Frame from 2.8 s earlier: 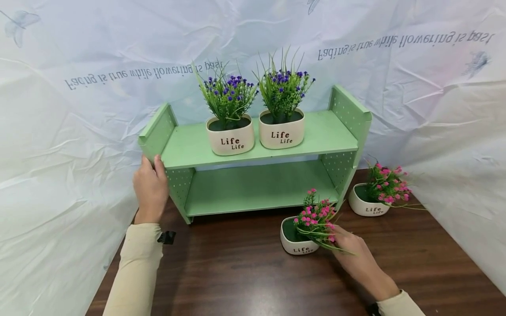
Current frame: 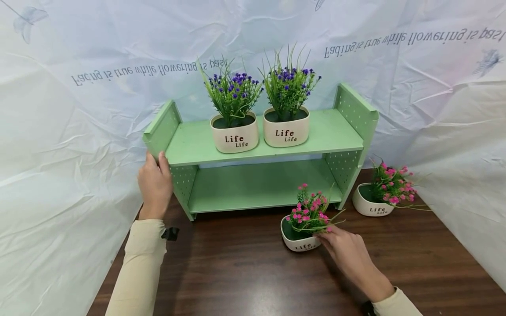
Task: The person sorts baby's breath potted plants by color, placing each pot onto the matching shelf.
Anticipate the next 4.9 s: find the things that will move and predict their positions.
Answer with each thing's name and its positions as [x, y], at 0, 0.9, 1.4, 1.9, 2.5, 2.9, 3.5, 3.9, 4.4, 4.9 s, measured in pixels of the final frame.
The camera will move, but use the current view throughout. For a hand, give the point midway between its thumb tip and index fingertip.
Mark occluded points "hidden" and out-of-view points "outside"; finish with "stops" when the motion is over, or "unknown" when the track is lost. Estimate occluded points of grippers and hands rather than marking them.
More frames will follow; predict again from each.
white pot of pink flowers: [306, 224] [295, 187] [291, 181] stops
right hand: [319, 241] [306, 204] [299, 195] [298, 192] [297, 190] [298, 190] [319, 195] [346, 202] [382, 210] [393, 212]

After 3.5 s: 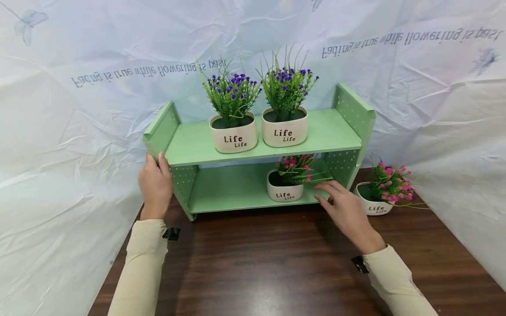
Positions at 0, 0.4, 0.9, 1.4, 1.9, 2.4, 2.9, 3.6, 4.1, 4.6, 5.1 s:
white pot of pink flowers: [381, 190] [381, 190] [381, 190] [381, 190] [381, 190] [378, 191] [377, 193] [376, 194] [372, 200] [366, 204] [358, 210]
right hand: [318, 195] [345, 201] [381, 209] [391, 211] [393, 204] [387, 208] [394, 208] [391, 210] [392, 220] [392, 228] [392, 237]

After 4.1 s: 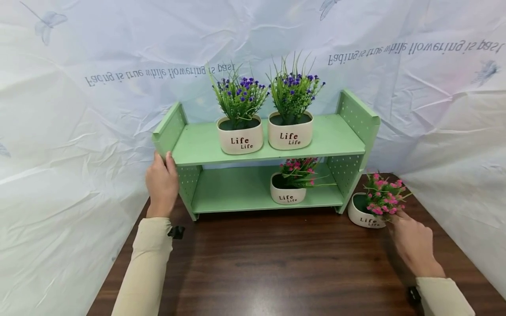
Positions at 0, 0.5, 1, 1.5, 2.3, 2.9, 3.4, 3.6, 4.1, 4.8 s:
white pot of pink flowers: [375, 204] [370, 208] [362, 213] [349, 217] [321, 216] [311, 210] [304, 208] [301, 206] [289, 199] [274, 200]
right hand: [393, 225] [393, 233] [394, 242] [381, 245] [351, 244] [340, 236] [330, 232] [326, 230] [313, 224] [297, 225]

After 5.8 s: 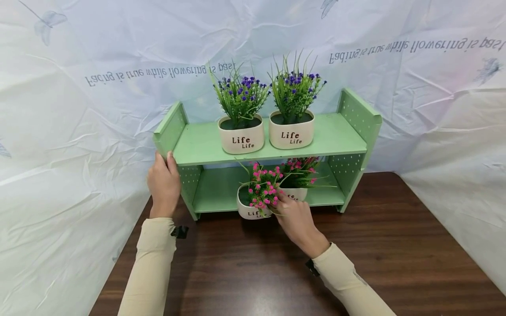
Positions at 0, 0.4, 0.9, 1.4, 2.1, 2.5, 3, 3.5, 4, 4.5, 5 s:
white pot of pink flowers: [258, 194] [254, 191] [252, 189] [253, 186] stops
right hand: [280, 215] [272, 210] [266, 201] [265, 198] [263, 197] [263, 197] [263, 198] [260, 208] [256, 210] [253, 209] [253, 203]

